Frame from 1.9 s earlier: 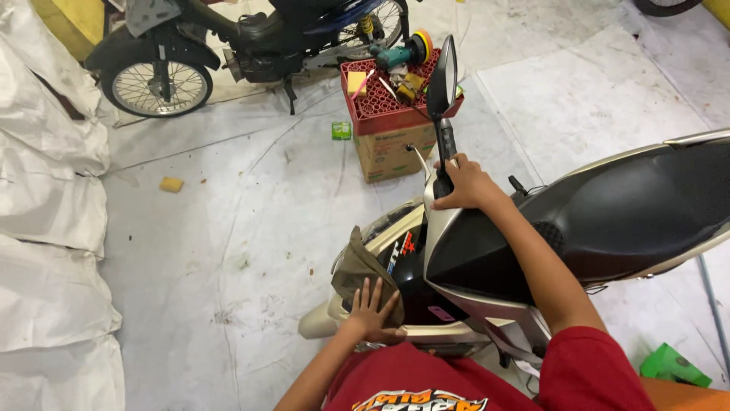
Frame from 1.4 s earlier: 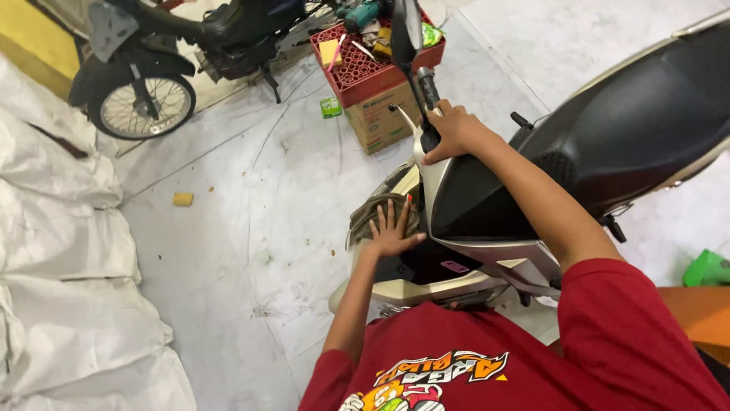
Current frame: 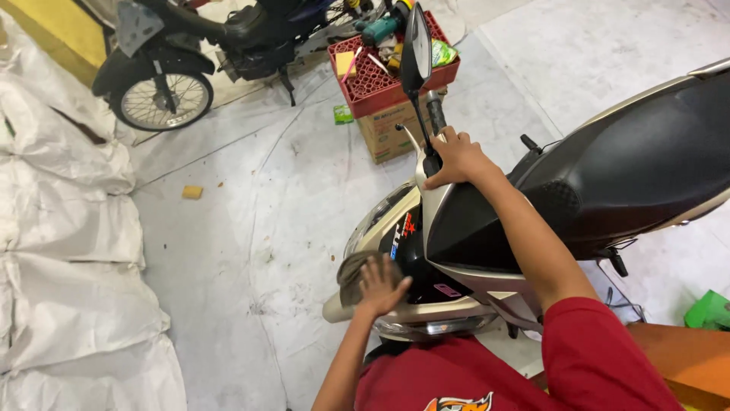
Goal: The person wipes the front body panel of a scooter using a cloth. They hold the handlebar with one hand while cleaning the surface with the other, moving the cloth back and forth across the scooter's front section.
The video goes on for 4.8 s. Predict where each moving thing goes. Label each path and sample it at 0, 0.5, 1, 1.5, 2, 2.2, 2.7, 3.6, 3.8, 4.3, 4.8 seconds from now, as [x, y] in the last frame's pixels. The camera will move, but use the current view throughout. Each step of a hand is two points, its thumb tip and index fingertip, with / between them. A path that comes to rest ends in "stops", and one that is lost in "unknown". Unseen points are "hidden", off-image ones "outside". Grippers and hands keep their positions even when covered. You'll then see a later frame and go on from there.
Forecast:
olive-brown cloth: [363, 275] [358, 270] [381, 254] [351, 291] [344, 281] [350, 296] [364, 256] [344, 300] [373, 282] [350, 287] [348, 272]
left hand: [409, 280]/[384, 255] [385, 276]/[370, 256] [432, 283]/[425, 259] [387, 275]/[367, 260] [376, 279]/[363, 262] [373, 284]/[360, 270] [390, 273]/[369, 256] [369, 282]/[348, 274] [414, 281]/[392, 263] [362, 276]/[344, 276] [368, 275]/[356, 258]
right hand: [428, 192]/[428, 145] [425, 194]/[428, 146] [423, 195]/[429, 144] [420, 198]/[423, 146] [416, 199]/[422, 149] [414, 200]/[421, 148] [414, 201]/[419, 149] [407, 193]/[412, 147] stops

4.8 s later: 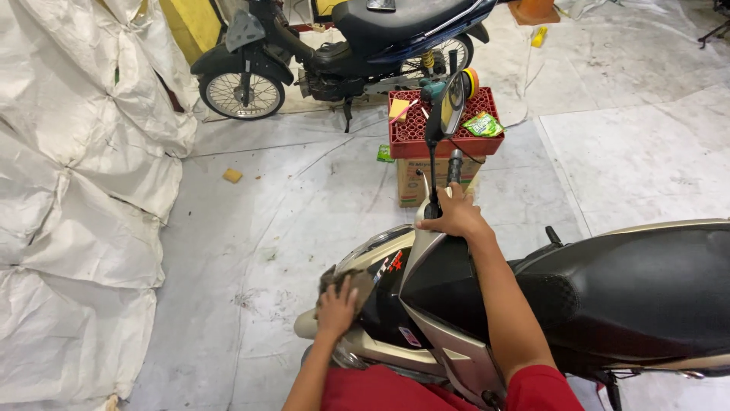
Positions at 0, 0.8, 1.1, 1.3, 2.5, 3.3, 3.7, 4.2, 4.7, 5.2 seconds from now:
olive-brown cloth: [343, 288] [342, 301] [365, 302] [361, 296] [372, 292] [374, 287] [359, 300] [349, 287] [364, 285] [359, 278]
left hand: [360, 296]/[355, 277] [366, 301]/[358, 284] [413, 331]/[398, 297] [389, 305]/[373, 280] [414, 330]/[405, 294] [411, 320]/[401, 282] [395, 315]/[369, 285] [381, 318]/[356, 278] [409, 318]/[399, 281] [408, 323]/[394, 284]
right hand: [417, 230]/[438, 188] [419, 231]/[440, 188] [420, 232]/[439, 189] [419, 233]/[438, 191] [419, 233]/[439, 191] [419, 233]/[440, 190] [417, 231]/[436, 187] [416, 225]/[433, 183] [414, 226]/[430, 186] [406, 220]/[424, 181]

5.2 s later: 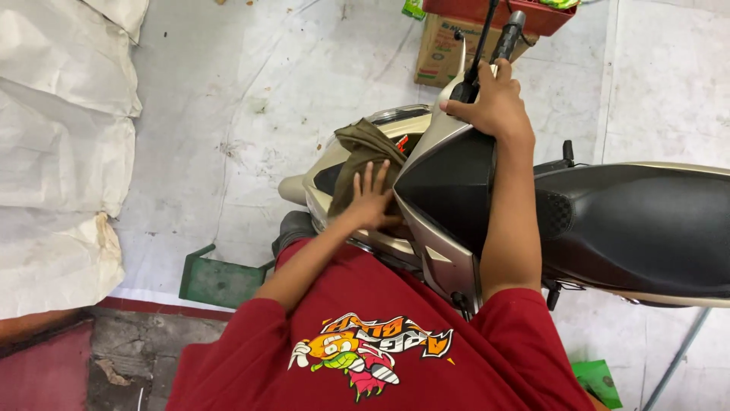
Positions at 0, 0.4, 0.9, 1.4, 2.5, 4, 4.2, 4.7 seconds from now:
olive-brown cloth: [365, 160] [356, 160] [354, 162] [366, 178] [342, 183] [365, 193] [354, 175] [364, 192]
left hand: [402, 218]/[400, 176] [392, 196]/[376, 159] [376, 184]/[369, 155] [407, 229]/[404, 187] [372, 187]/[356, 165] [403, 245]/[398, 185] [385, 213]/[370, 166] [401, 227]/[403, 198]
right hand: [442, 109]/[482, 63] [464, 80]/[483, 58] [471, 77]/[487, 55] [467, 99]/[490, 73] [466, 100]/[485, 77] stops

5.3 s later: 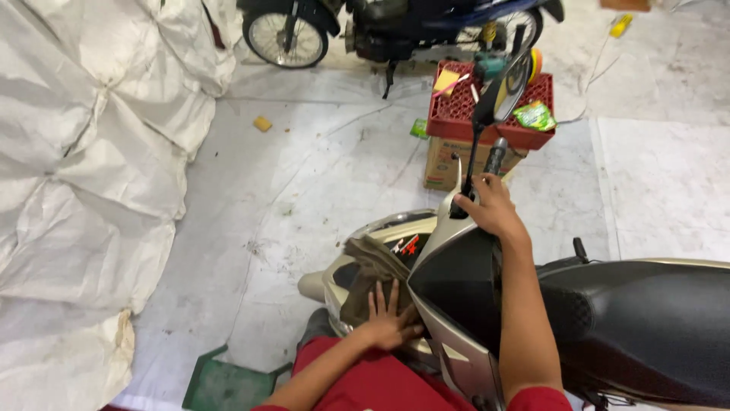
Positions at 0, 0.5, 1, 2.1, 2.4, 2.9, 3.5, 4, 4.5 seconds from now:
olive-brown cloth: [374, 280] [342, 261] [358, 253] [386, 245] [416, 228] [379, 248] [376, 244] [395, 249] [354, 257]
left hand: [416, 319]/[408, 293] [369, 262]/[359, 246] [378, 273]/[384, 251] [400, 287]/[419, 265] [424, 282]/[442, 265] [386, 285]/[402, 269] [372, 282]/[378, 261] [425, 289]/[429, 265] [374, 258]/[367, 242]
right hand: [456, 194]/[472, 174] [456, 193]/[472, 174] [456, 192]/[469, 173] [501, 272]/[521, 280] [523, 278]/[527, 278] [521, 272]/[535, 266] [486, 283]/[521, 276] [477, 289]/[510, 273] [472, 290]/[504, 274]

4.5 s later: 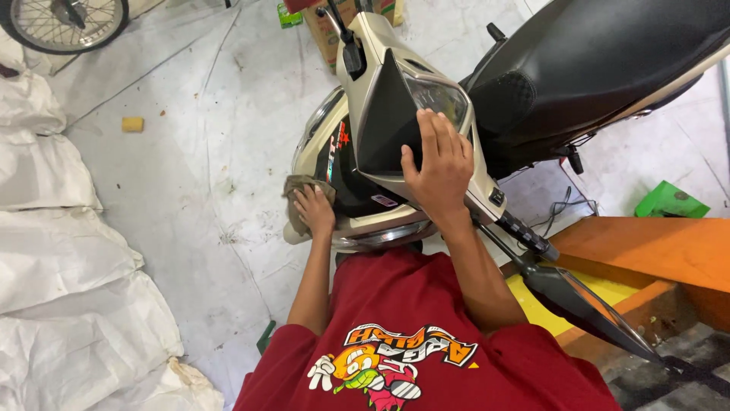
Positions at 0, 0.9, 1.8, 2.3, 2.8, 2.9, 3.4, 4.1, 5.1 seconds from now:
olive-brown cloth: [306, 196] [313, 178] [335, 165] [332, 175] [324, 158] [327, 158] [314, 219] [310, 191] [305, 187]
left hand: [323, 185]/[307, 176] [341, 175]/[327, 161] [356, 177]/[349, 154] [345, 222]/[348, 203] [364, 187]/[359, 161] [363, 198]/[362, 173] [342, 209]/[321, 199] [340, 209]/[336, 181] [339, 202]/[330, 172]
right hand: [407, 147]/[421, 111] [391, 113]/[403, 69] [396, 117]/[401, 70] [402, 111]/[403, 68] [383, 101]/[386, 60] [381, 101]/[385, 64] [385, 95]/[392, 68] [400, 91]/[404, 77] [396, 91]/[401, 80]

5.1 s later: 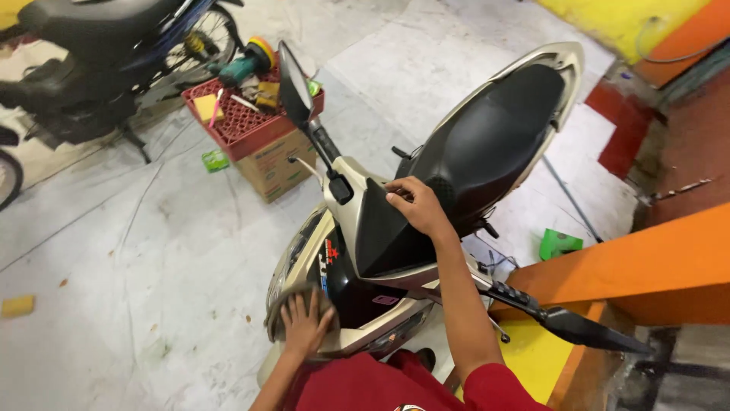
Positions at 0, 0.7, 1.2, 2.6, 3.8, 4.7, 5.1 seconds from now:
olive-brown cloth: [297, 312] [301, 299] [326, 274] [314, 311] [312, 285] [312, 285] [317, 303]
left hand: [335, 315]/[318, 288] [347, 310]/[338, 286] [378, 305]/[372, 278] [338, 300]/[318, 284] [348, 269]/[343, 245] [352, 254]/[344, 235] [346, 284]/[338, 265]
right hand: [387, 200]/[386, 192] [381, 200]/[378, 188] [386, 201]/[385, 188] [386, 202]/[386, 192] [405, 220]/[415, 207] [404, 222]/[411, 205] [401, 220]/[407, 202]

